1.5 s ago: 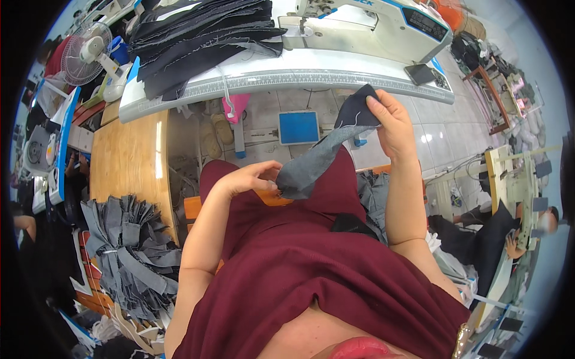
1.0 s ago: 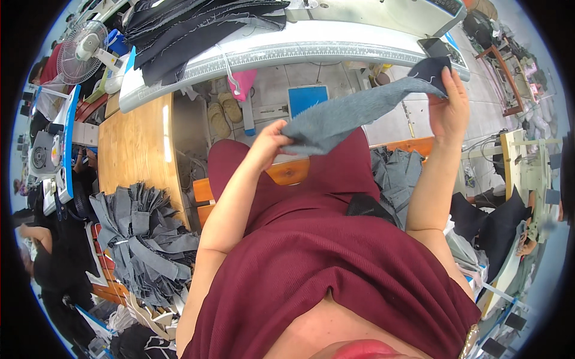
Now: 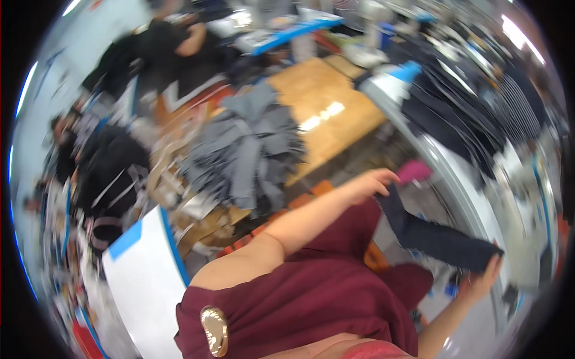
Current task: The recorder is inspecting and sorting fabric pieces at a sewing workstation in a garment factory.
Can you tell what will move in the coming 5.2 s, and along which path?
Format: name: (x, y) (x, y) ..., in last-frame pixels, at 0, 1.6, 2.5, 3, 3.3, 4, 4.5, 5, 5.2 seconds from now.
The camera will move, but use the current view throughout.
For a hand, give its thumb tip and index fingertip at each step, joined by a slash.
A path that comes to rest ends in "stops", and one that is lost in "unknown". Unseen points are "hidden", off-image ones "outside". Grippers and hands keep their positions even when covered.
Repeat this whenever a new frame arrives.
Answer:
dark denim strip: (429, 240) (399, 173) (432, 183) (481, 215) (482, 217) (483, 222) (481, 223) (478, 222) (474, 216)
left hand: (384, 194)/(396, 181) (456, 110)/(454, 96) (390, 84)/(395, 85) (460, 163)/(458, 159) (469, 182)/(477, 175) (462, 232)/(482, 214) (467, 236)/(484, 219) (456, 218)/(474, 204) (449, 210)/(468, 197)
right hand: (496, 256)/(497, 243) (433, 142)/(423, 128) (454, 241)/(453, 238) (501, 261)/(507, 252) (501, 259)/(510, 245) (474, 226)/(491, 222) (488, 213)/(500, 213) (491, 243)/(504, 248) (490, 245)/(503, 248)

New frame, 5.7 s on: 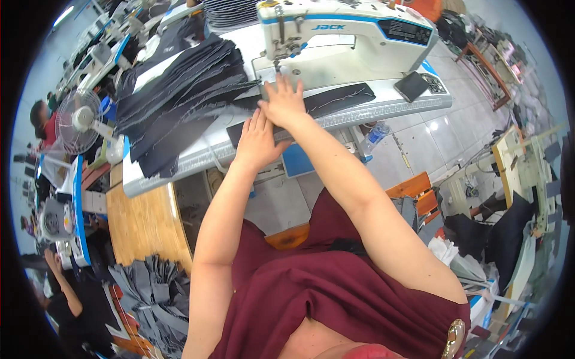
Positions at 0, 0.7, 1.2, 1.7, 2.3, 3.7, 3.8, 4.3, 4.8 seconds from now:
dark denim strip: (307, 107) (302, 110) (319, 122) (324, 191) (352, 136) (182, 105) stops
left hand: (282, 145)/(269, 111) (276, 148)/(264, 115) (310, 115)/(306, 90) (311, 121)/(317, 121) (301, 201)/(309, 187) (124, 150)/(113, 148) (124, 166)/(111, 161) (272, 222)/(271, 217) (269, 219)/(269, 217)
right hand: (264, 103)/(272, 83) (357, 91)/(367, 83) (368, 108)/(364, 94) (346, 139)/(338, 138) (442, 24)/(430, 9) (283, 69)/(288, 57) (326, 88)/(328, 78) (486, 178)/(481, 175) (399, 225)/(407, 218)

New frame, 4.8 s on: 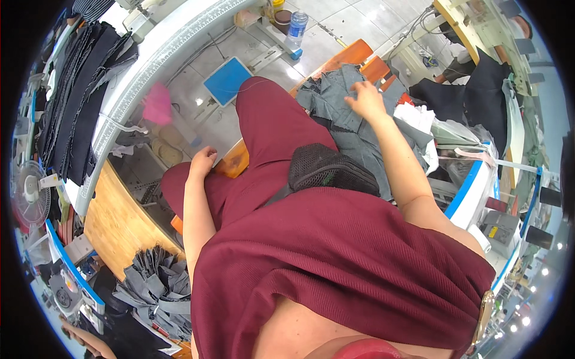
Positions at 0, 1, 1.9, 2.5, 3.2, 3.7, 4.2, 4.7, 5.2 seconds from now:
dark denim strip with grey reverse: (341, 101) (338, 74) (170, 162) (194, 104) (162, 101) (160, 109) (153, 131) (141, 155) (136, 160)
left hand: (213, 153)/(213, 151) (226, 124)/(219, 104) (158, 165)/(210, 131) (182, 108)/(172, 95) (141, 107)/(139, 100) (131, 113)/(134, 89) (147, 150)/(156, 126) (120, 138)/(126, 124) (117, 148)/(120, 128)
right hand: (350, 98)/(356, 88) (355, 57)/(324, 50) (155, 119)/(145, 110) (202, 84)/(184, 67) (170, 67)/(162, 65) (159, 70)/(153, 72) (143, 121)/(146, 108) (157, 168)/(138, 166) (174, 198)/(163, 186)

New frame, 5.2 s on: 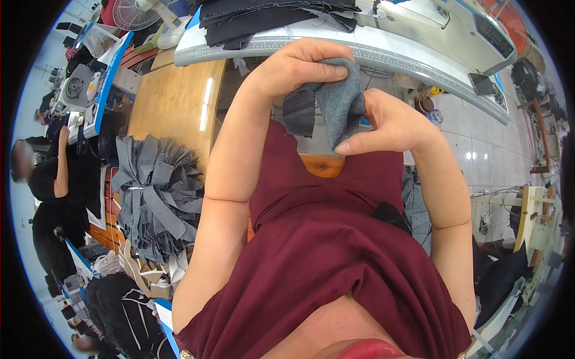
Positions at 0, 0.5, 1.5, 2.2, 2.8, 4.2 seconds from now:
dark denim strip with grey reverse: (334, 97) (346, 82) (386, 108) (402, 99) (390, 114) (371, 91)
left hand: (342, 76)/(355, 70) (343, 66)/(354, 58) (399, 67)/(387, 62) (415, 155)/(411, 153) (408, 64)/(397, 64) (372, 65)/(364, 59)
right hand: (343, 150)/(333, 133) (360, 137)/(346, 101) (398, 62)/(410, 46) (442, 49)/(444, 36) (414, 60)/(423, 46) (390, 72)/(392, 60)

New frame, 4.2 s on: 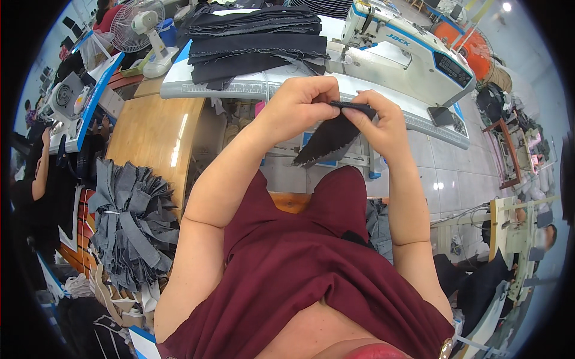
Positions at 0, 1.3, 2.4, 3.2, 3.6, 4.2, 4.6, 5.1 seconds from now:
dark denim strip with grey reverse: (332, 135) (344, 166) (312, 148) (356, 152) (329, 159) (336, 153) (315, 179) (320, 176)
left hand: (334, 112)/(328, 107) (321, 150)/(329, 123) (307, 129)/(311, 125) (347, 186)/(343, 181) (339, 134)/(333, 131) (337, 135)/(333, 137) (332, 141)/(325, 143) (332, 145)/(323, 148)
right hand: (349, 117)/(352, 107) (324, 156)/(324, 145) (324, 203)/(321, 184) (371, 118)/(371, 108) (356, 131)/(352, 119) (352, 133)/(351, 125) (352, 139)/(349, 130) (350, 141)/(349, 134)

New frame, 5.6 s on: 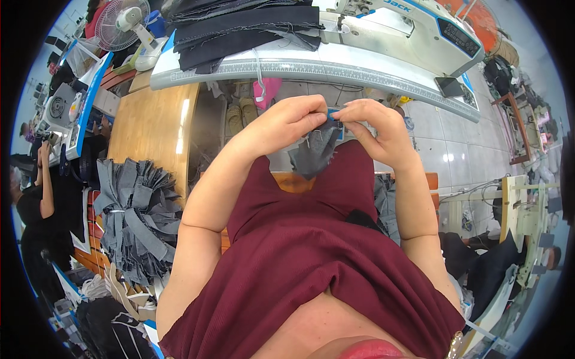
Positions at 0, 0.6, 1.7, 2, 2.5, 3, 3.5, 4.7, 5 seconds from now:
dark denim strip with grey reverse: (314, 151) (309, 153) (315, 158) (298, 169) (314, 143) (308, 151) (327, 152) (299, 92) (309, 86)
left hand: (325, 117)/(317, 122) (322, 123)/(319, 118) (318, 139)/(318, 135) (315, 149)/(315, 144) (315, 126)/(313, 125) (311, 126)/(308, 127) (313, 119)/(310, 116) (236, 86)/(242, 72) (243, 82)/(249, 84)
right hand: (348, 129)/(342, 117) (343, 121)/(341, 111) (341, 147)/(337, 139) (337, 153)/(326, 147) (349, 123)/(348, 115) (330, 129)/(332, 125) (337, 108)/(333, 116) (337, 109)/(323, 95) (354, 109)/(343, 93)

